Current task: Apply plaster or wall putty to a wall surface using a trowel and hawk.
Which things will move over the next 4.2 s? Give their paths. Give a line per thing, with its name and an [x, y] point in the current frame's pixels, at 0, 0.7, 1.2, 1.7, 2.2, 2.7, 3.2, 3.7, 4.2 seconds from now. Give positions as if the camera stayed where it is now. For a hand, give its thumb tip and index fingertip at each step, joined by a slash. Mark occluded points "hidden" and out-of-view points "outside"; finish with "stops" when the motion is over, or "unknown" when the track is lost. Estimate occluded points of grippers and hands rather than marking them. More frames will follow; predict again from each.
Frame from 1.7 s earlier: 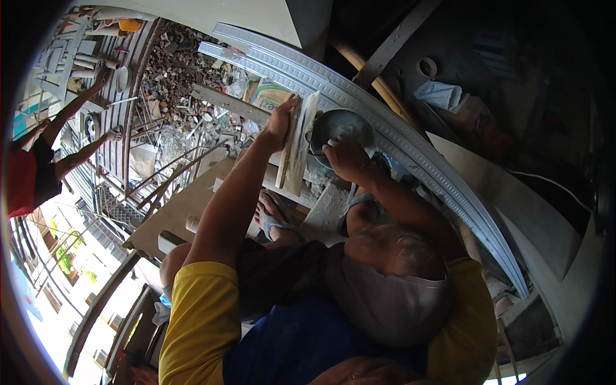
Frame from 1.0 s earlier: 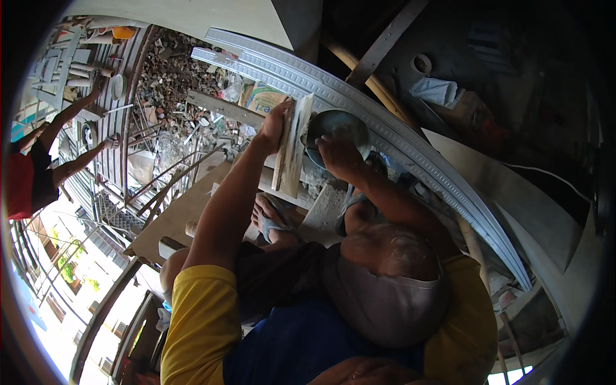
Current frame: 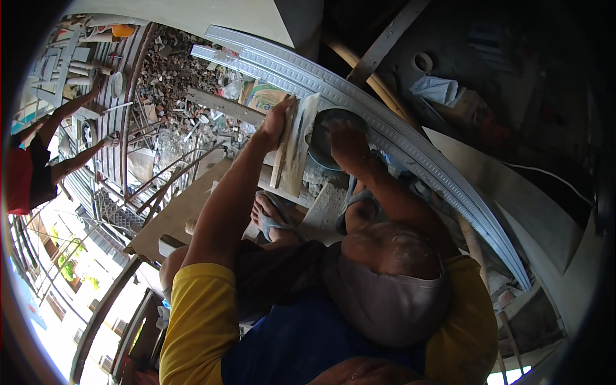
large rectangular steel trowel with wooden handle: [297, 143] [309, 126] [294, 121] [288, 151] [286, 140] [300, 143] [303, 141] [304, 144] [302, 146]
small flat metal putty scraper: [335, 127] [330, 123] [378, 124] [371, 127] [344, 128] [352, 131] [360, 133] [362, 141] [354, 116]
left hand: [293, 99]/[309, 111] [290, 85]/[309, 94] [280, 85]/[299, 93] [294, 111]/[306, 125] [284, 95]/[306, 103] [297, 100]/[317, 108] [299, 98]/[320, 108] [299, 98]/[321, 109] [301, 99]/[317, 112]
right hand: [329, 139]/[331, 133] [348, 137]/[334, 110] [377, 137]/[371, 118] [372, 131]/[376, 127] [347, 137]/[347, 129] [333, 137]/[333, 130] [328, 137]/[330, 133] [325, 140]/[326, 134] [348, 132]/[350, 121]

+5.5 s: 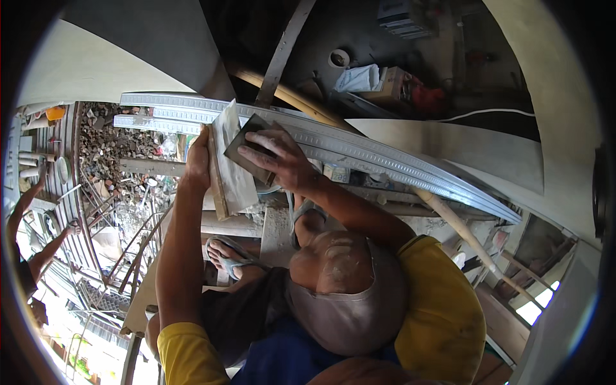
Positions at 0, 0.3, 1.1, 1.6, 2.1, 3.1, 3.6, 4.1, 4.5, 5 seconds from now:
large rectangular steel trowel with wooden handle: [229, 162] [216, 149] [91, 217] [72, 248] [83, 62] [64, 47] [63, 50] [74, 37] [87, 28] [92, 16]
small flat metal putty scraper: [254, 147] [297, 121] [142, 144] hidden hidden hidden hidden hidden hidden hidden
left hand: [206, 127]/[228, 127] [180, 112]/[204, 113] [106, 230]/[81, 228] [69, 261]/[64, 256] unknown
right hand: [268, 161]/[245, 147] [296, 134]/[283, 121] [149, 140]/[135, 145] unknown

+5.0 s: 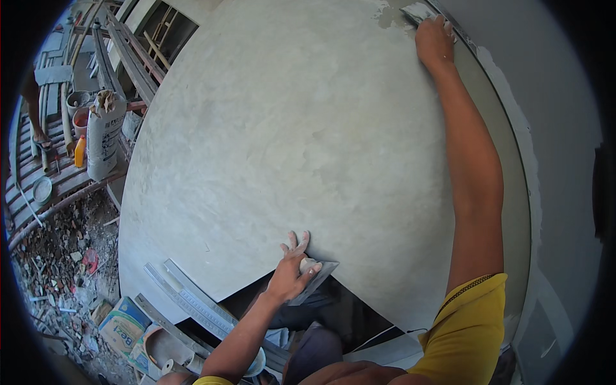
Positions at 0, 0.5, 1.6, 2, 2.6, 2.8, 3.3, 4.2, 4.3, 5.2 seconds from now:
large rectangular steel trowel with wooden handle: [315, 280] [315, 281] [321, 266] [315, 273] [311, 274] stops
small flat metal putty scraper: [418, 15] [427, 20] [366, 246] [446, 92] [447, 34] [446, 35] [441, 37] [420, 18] [424, 12] [412, 6]
left hand: [319, 268]/[308, 241] [318, 264]/[305, 234] [295, 212]/[296, 217] [305, 234]/[295, 218] [310, 242]/[294, 220] [312, 243]/[297, 222] [310, 243]/[293, 216] [311, 243]/[301, 230] [311, 243]/[303, 234] [309, 245]/[299, 236]
right hand: [424, 30]/[428, 28] [434, 37]/[435, 35] [384, 249]/[365, 241] [455, 112]/[452, 88] [453, 51]/[456, 48] [454, 52]/[456, 49] [451, 57]/[452, 48] [432, 36]/[434, 32] [435, 29]/[437, 26] [423, 23]/[425, 19]

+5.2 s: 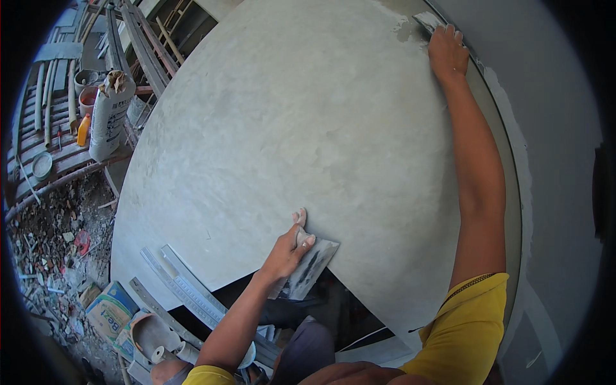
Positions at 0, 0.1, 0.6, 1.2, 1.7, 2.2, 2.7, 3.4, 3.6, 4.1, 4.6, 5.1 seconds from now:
large rectangular steel trowel with wooden handle: [310, 268] [310, 267] [307, 266] [306, 266] [309, 266] [308, 266] [310, 266] [309, 267] [306, 267] [294, 264] [296, 248] [330, 276]
small flat metal putty scraper: [429, 22] [431, 21] [402, 39] [396, 56] [435, 29] [422, 25] [424, 24] [454, 48] [416, 61] [343, 260] [399, 253] [413, 259]
left hand: [313, 238]/[302, 229] [313, 238]/[304, 233] [313, 238]/[305, 233] [311, 238]/[297, 212] [313, 239]/[300, 214] [310, 236]/[302, 229] [314, 238]/[304, 231] [312, 237]/[303, 235] [310, 237]/[303, 230] [276, 209]/[303, 211] [249, 206]/[272, 201] [289, 236]/[302, 233]
right hand: [438, 39]/[440, 35] [440, 35]/[442, 32] [415, 58]/[416, 54] [413, 70]/[415, 66] [438, 43]/[442, 41] [433, 39]/[437, 34] [432, 39]/[435, 35] [458, 63]/[460, 61] [432, 77]/[434, 71] [351, 243]/[338, 228] [399, 268]/[394, 250] [419, 264]/[410, 258]

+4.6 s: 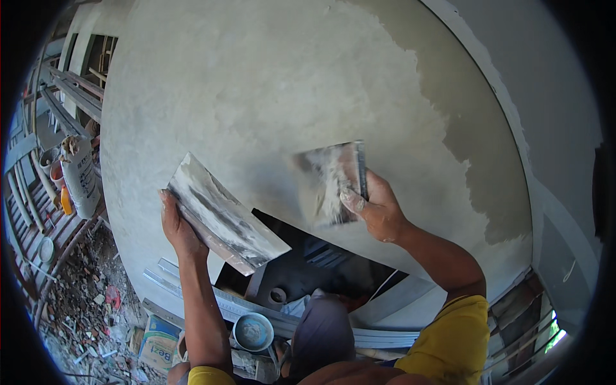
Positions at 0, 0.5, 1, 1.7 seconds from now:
large rectangular steel trowel with wooden handle: [227, 214] [274, 232] [325, 235] [301, 239]
small flat metal putty scraper: [332, 183] [366, 185] [403, 181] [405, 7]
left hand: [164, 191]/[189, 178] [208, 205]/[230, 197] [321, 256]/[305, 237] [295, 218]/[274, 195]
right hand: [339, 200]/[325, 181] [374, 189]/[363, 184] [426, 192]/[408, 177] [417, 25]/[417, 14]

